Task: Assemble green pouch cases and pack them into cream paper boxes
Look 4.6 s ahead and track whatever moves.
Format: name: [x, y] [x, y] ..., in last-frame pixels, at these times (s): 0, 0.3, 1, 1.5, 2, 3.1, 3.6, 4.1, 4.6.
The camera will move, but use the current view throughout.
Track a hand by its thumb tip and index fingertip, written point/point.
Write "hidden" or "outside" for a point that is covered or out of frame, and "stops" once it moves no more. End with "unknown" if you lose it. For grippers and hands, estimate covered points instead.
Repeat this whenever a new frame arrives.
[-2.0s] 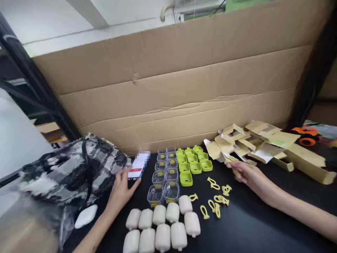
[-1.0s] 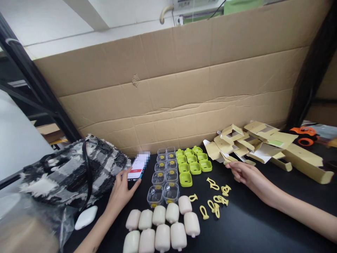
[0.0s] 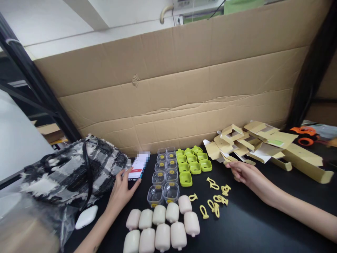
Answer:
green case lid: [186, 179] [186, 179] [186, 179] [186, 179] [186, 179] [183, 181] [188, 186] [188, 183] [197, 188]
left hand: [137, 179]/[132, 169] [137, 179]/[132, 169] [137, 179]/[132, 169] [137, 179]/[132, 168] [140, 173]/[135, 162] [209, 238]/[213, 231] [189, 192]/[193, 183] [189, 186]/[185, 171] [198, 195]/[194, 179]
right hand: [229, 162]/[226, 168] [229, 162]/[227, 168] [229, 162]/[226, 168] [229, 161]/[226, 168] [219, 182]/[215, 183] [187, 182]/[185, 183] [190, 195]/[189, 190] [199, 196]/[192, 197] [203, 191]/[203, 195]

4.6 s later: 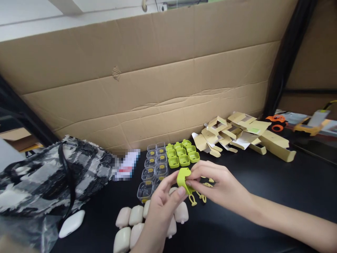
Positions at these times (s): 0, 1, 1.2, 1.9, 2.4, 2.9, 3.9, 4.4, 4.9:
green case lid: [184, 179] [187, 191] [189, 193] [193, 198] [182, 191] [164, 178] [181, 204] [182, 207] [183, 217]
yellow loop strap: hidden hidden [194, 192] [183, 189] hidden hidden hidden hidden hidden
pale pink pouch capsule: [182, 213] [182, 213] [182, 213] [182, 213] [182, 213] [180, 214] [184, 196] [187, 203] [192, 213]
left hand: [184, 186]/[181, 172] [193, 194]/[183, 193] [189, 198]/[183, 195] [183, 189]/[180, 192] [186, 187]/[185, 179] [162, 174]/[168, 166] [179, 191]/[188, 190] [181, 198]/[189, 196] [184, 208]/[189, 202]
right hand: [188, 181]/[189, 185] [191, 191]/[191, 194] [189, 220]/[187, 183] [196, 201]/[185, 186] [198, 196]/[183, 174] [189, 217]/[178, 210] [188, 208]/[179, 191] [184, 218]/[175, 198] [190, 220]/[179, 211]

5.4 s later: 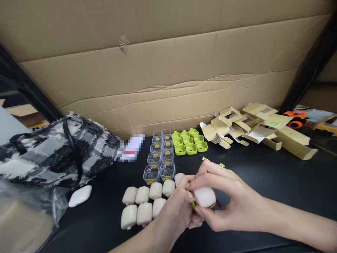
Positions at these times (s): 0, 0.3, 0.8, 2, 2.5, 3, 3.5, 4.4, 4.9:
green case lid: [199, 207] [197, 207] [205, 199] [228, 144] [219, 185] [220, 211] [218, 214] [194, 157] [193, 159]
yellow loop strap: hidden hidden hidden [237, 149] [231, 175] [222, 207] [218, 209] [195, 155] [193, 158]
pale pink pouch capsule: [204, 197] [209, 200] [203, 195] [217, 144] [214, 197] hidden hidden hidden hidden
clear plastic case cup: [152, 174] [152, 174] [152, 174] [138, 164] [222, 220] [215, 223] [214, 223] [193, 165] [193, 167]
left hand: [199, 194]/[202, 188] [205, 198]/[205, 193] [198, 186]/[199, 192] [147, 168]/[143, 158] [228, 233]/[208, 193] [222, 228]/[190, 194] [220, 228]/[193, 197] [209, 223]/[202, 197] unknown
right hand: [202, 202]/[190, 193] [204, 208]/[196, 199] [195, 205]/[185, 191] [214, 157]/[216, 140] [222, 202]/[206, 168] [230, 234]/[205, 202] [227, 242]/[203, 203] [193, 168]/[188, 152] [217, 122]/[225, 115]

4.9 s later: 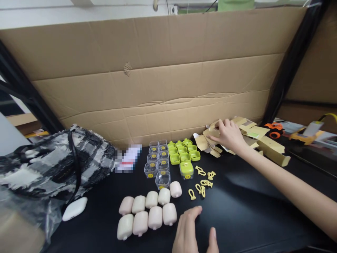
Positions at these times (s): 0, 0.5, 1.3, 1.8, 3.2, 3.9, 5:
cream paper box: [217, 130] [211, 123] [178, 157] [178, 161] [180, 164] [182, 167] [218, 222]
right hand: [208, 133]/[215, 127] [214, 127]/[217, 128] [197, 209]/[190, 211] [196, 218]/[187, 215] [200, 189]/[194, 190] [202, 192]/[192, 192] [187, 175]/[183, 159]

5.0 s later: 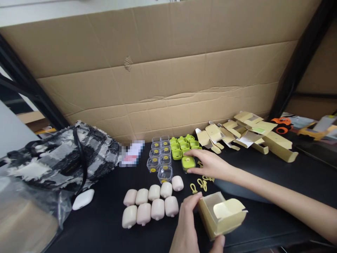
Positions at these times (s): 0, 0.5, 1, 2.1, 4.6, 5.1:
green case lid: [189, 162] [202, 186] [206, 203] hidden hidden hidden
yellow loop strap: [189, 161] [207, 182] [207, 198] hidden hidden hidden
clear plastic case cup: [187, 169] [194, 194] hidden hidden hidden hidden
cream paper box: [219, 215] [207, 212] [207, 215] [207, 209] [236, 154] [236, 154]
left hand: [198, 190]/[200, 199] [191, 201]/[193, 194] [193, 213]/[189, 194] [204, 227]/[190, 202] unknown
right hand: [189, 170]/[185, 155] [207, 207]/[195, 180] [215, 221]/[198, 199] [199, 186]/[199, 192] [206, 168]/[202, 169] [193, 156]/[192, 151]

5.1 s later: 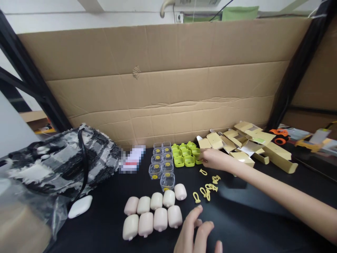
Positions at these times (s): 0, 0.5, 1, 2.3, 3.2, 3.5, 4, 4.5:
green case lid: [199, 158] [202, 149] [189, 172] [197, 177] [200, 185] [200, 188] [195, 186] [180, 175]
right hand: [196, 163]/[194, 158] [209, 155]/[208, 157] [204, 174]/[197, 171] [202, 181]/[203, 188] [200, 200]/[190, 179] [201, 200]/[191, 183] [204, 197]/[190, 168] unknown

